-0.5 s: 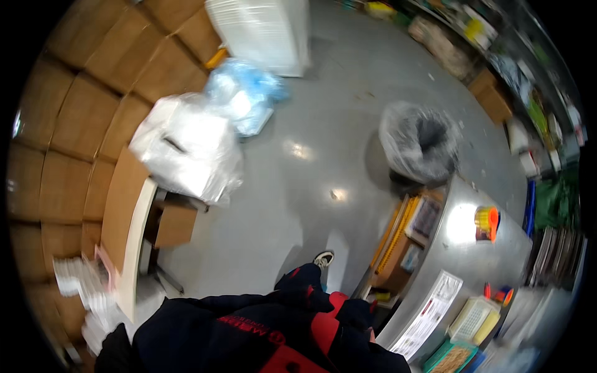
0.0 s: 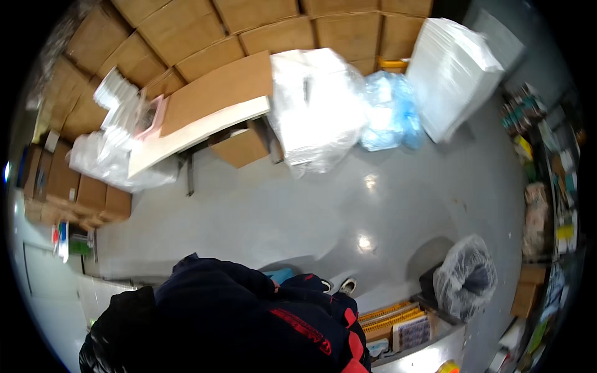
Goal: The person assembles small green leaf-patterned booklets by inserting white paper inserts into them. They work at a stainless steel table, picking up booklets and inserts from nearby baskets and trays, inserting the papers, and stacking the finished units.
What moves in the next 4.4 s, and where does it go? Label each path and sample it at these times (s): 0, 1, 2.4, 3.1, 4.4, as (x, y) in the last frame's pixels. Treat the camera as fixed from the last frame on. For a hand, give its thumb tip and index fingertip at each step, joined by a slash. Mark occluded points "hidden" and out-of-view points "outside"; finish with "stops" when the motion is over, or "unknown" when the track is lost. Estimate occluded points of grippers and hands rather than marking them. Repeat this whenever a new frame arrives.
blue plastic stool: (279, 276) (249, 300) (194, 177) (193, 171) hidden
left hand: (301, 284)/(300, 280) (256, 300)/(258, 307) (195, 164)/(195, 166) (206, 191)/(210, 192) (359, 336)/(361, 332)
right hand: (336, 308)/(333, 308) (337, 249)/(341, 249) (285, 198)/(291, 197) (224, 235)/(227, 236) (261, 368)/(261, 368)

